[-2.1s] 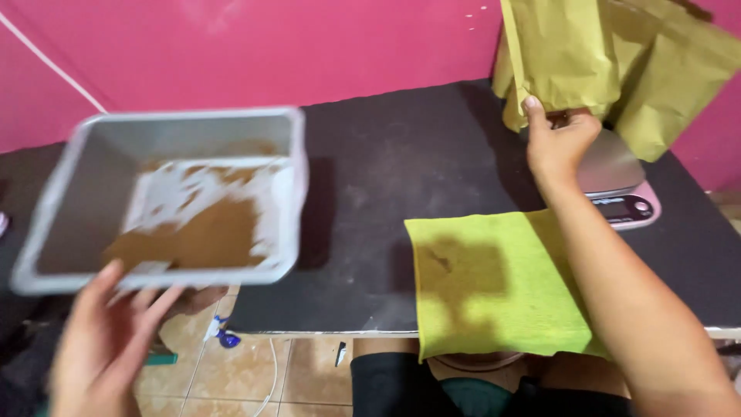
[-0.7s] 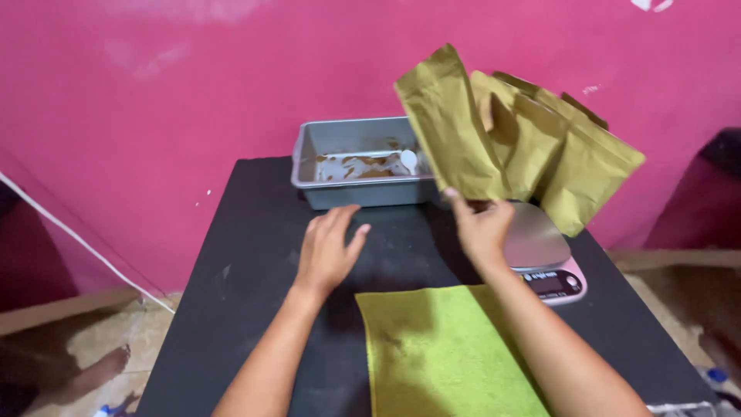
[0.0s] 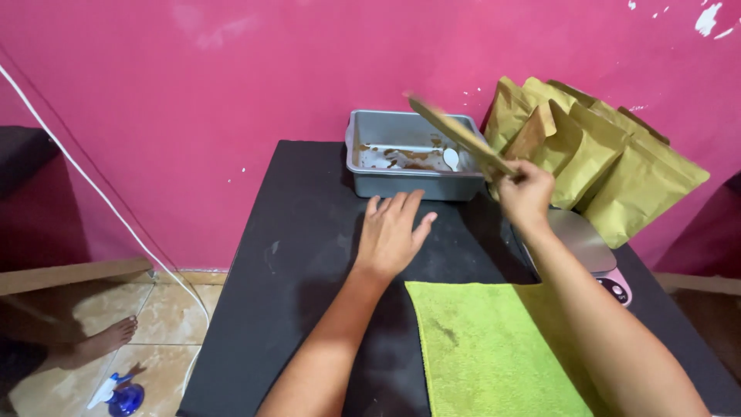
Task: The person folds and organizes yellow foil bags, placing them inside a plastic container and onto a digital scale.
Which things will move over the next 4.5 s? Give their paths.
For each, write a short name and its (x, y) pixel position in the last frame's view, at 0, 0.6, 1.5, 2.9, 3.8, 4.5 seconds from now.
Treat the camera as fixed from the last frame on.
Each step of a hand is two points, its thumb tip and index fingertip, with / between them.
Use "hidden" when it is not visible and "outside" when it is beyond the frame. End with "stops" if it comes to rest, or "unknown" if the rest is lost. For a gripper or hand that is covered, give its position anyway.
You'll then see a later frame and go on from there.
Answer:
yellow foil pouch: (461, 138) (484, 158) (423, 192) (375, 146) (317, 154) (362, 150)
yellow foil pouch: (529, 137) (529, 137) (529, 137) (529, 137) (529, 137) (539, 150)
left hand: (432, 218)/(422, 191) (372, 188)/(374, 187) (369, 203)/(398, 157) (414, 214)/(344, 127) (345, 185)/(333, 192) (430, 210)/(420, 196)
right hand: (495, 176)/(498, 175) (462, 233)/(467, 238) (435, 265)/(437, 265) (410, 182)/(408, 176) (490, 133)/(505, 128) (563, 119)/(569, 129)

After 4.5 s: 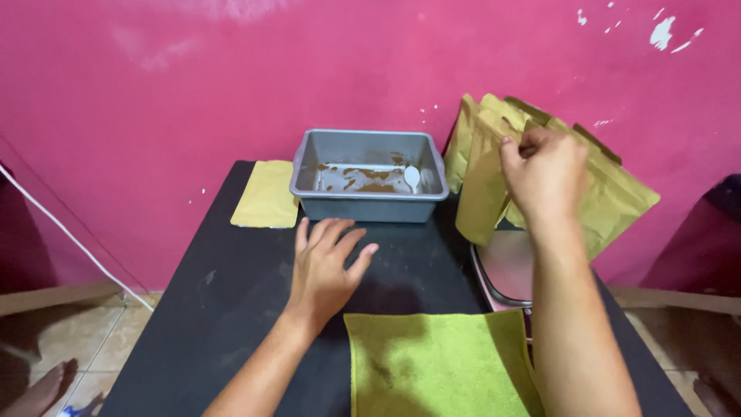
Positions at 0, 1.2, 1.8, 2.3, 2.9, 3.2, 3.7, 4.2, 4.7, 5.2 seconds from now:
yellow foil pouch: (486, 180) (430, 321) (435, 322) (434, 288) (436, 204) (432, 192) (434, 155) (395, 147) (375, 135) (369, 143)
left hand: (374, 247)/(365, 232) (411, 280)/(405, 263) (408, 286)/(417, 276) (408, 277)/(407, 269) (407, 144)/(406, 148) (389, 124)/(392, 128) (370, 162)/(349, 151) (331, 265)/(323, 237) (352, 294)/(338, 289) (367, 309)/(356, 301)
right hand: (508, 147)/(516, 156) (422, 258)/(447, 292) (440, 280)/(460, 287) (450, 227)/(462, 237) (455, 200)/(428, 170) (451, 229)/(402, 210) (472, 150)/(476, 157) (414, 122)/(433, 126) (394, 102)/(413, 111) (384, 104)/(404, 116)

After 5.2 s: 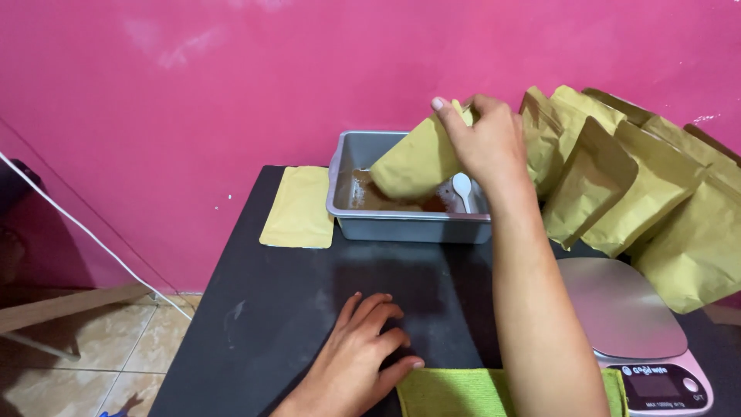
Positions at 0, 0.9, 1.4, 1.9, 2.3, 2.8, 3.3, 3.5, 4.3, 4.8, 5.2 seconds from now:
yellow foil pouch: (421, 156) (426, 171) (429, 173) (416, 159) (407, 160) (420, 163) (415, 174) (407, 190) (380, 171) (345, 220) (338, 212)
left hand: (416, 365)/(401, 353) (417, 360)/(400, 350) (412, 354)/(396, 345) (410, 353)/(393, 343) (410, 353)/(394, 342) (410, 351)/(393, 341) (409, 353)/(394, 345) (409, 355)/(395, 345) (286, 250)/(265, 229) (278, 251)/(282, 245) (286, 252)/(288, 251)
right hand: (441, 105)/(464, 118) (429, 119)/(456, 130) (432, 184)/(462, 133) (418, 162)/(447, 127) (411, 138)/(447, 130) (439, 136)/(455, 124) (435, 164)/(462, 172) (417, 186)/(437, 193) (430, 171)/(428, 160) (391, 194)/(390, 187) (394, 196)/(397, 191)

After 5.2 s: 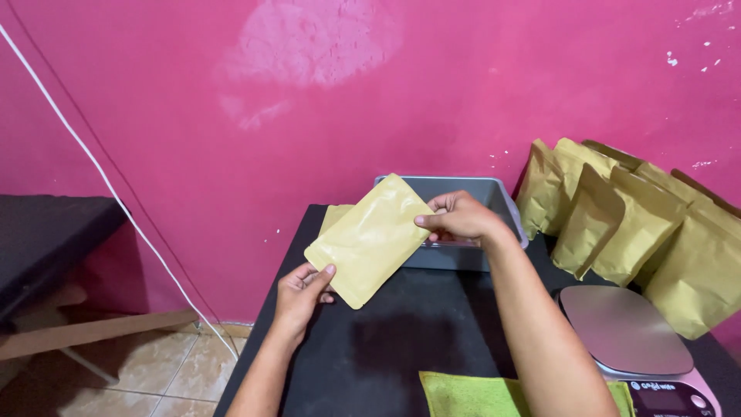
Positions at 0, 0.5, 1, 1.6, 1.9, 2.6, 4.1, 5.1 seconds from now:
yellow foil pouch: (370, 241) (321, 247) (343, 230) (340, 237) stops
yellow foil pouch: (698, 272) (698, 272) (698, 272) (698, 272) (698, 272) (691, 265) (544, 282) (531, 270)
left hand: (330, 269)/(331, 269) (307, 270)/(312, 273) (323, 255)/(311, 264) (356, 273)/(331, 252) (363, 276)/(334, 248) (377, 274)/(346, 234) (531, 255)/(542, 237) (528, 241)/(542, 217)
right hand: (419, 223)/(422, 220) (433, 197)/(442, 176) (442, 208)/(447, 179) outside/(456, 357) outside/(576, 324) (738, 240)/outside (571, 259)/(572, 261) (553, 244)/(557, 245)

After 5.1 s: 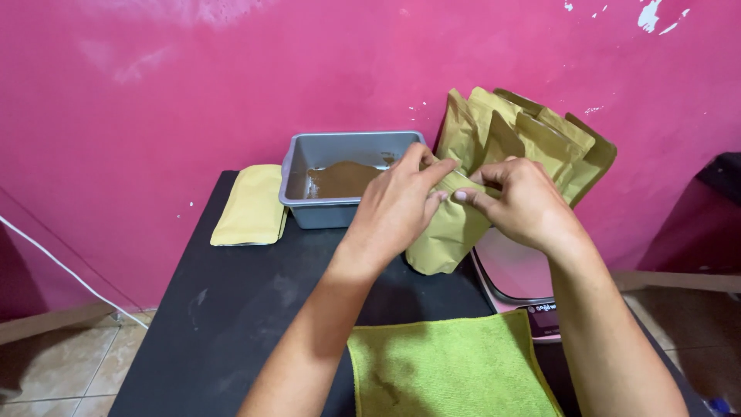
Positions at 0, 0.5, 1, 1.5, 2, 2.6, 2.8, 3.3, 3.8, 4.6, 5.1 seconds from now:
yellow foil pouch: (447, 225) (427, 237) (422, 236) (419, 237) (421, 237) (420, 238) (422, 240) (428, 244) (432, 252) (446, 241) (425, 228)
left hand: (439, 197)/(452, 172) (428, 193)/(433, 194) (417, 191)/(421, 190) (416, 193)/(419, 192) (415, 195)/(413, 188) (411, 196)/(405, 196) (415, 205)/(408, 202) (425, 219)/(424, 216) (424, 238)/(416, 236) (431, 212)/(433, 207) (397, 175)/(394, 176)
right hand: (463, 198)/(468, 198) (435, 208)/(445, 208) (428, 210)/(444, 213) (422, 209)/(444, 214) (422, 208)/(450, 214) (433, 221)/(444, 224) (443, 198)/(437, 212) (438, 213)/(431, 215) (436, 233)/(448, 235) (466, 183)/(476, 204) (439, 256)/(398, 195)

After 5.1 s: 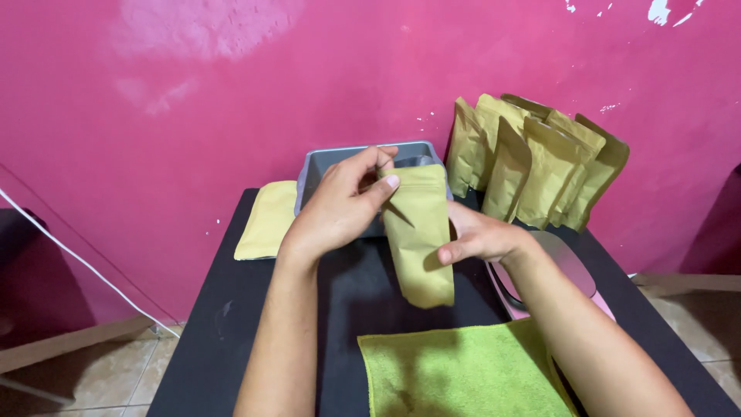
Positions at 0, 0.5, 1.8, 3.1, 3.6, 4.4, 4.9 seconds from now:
yellow foil pouch: (419, 235) (425, 225) (359, 169) (354, 154) (348, 155) (359, 158) (353, 139)
left hand: (391, 186)/(389, 186) (368, 178)/(372, 180) (331, 191)/(326, 165) (345, 182)/(337, 170) (338, 176)/(335, 160) (320, 168)/(321, 161) (341, 169)/(312, 126)
right hand: (437, 262)/(397, 204) (449, 263)/(414, 229) (358, 157)/(382, 127) (348, 157)/(341, 99) (358, 132)/(359, 98) (403, 144)/(394, 130) (406, 130)/(400, 101)

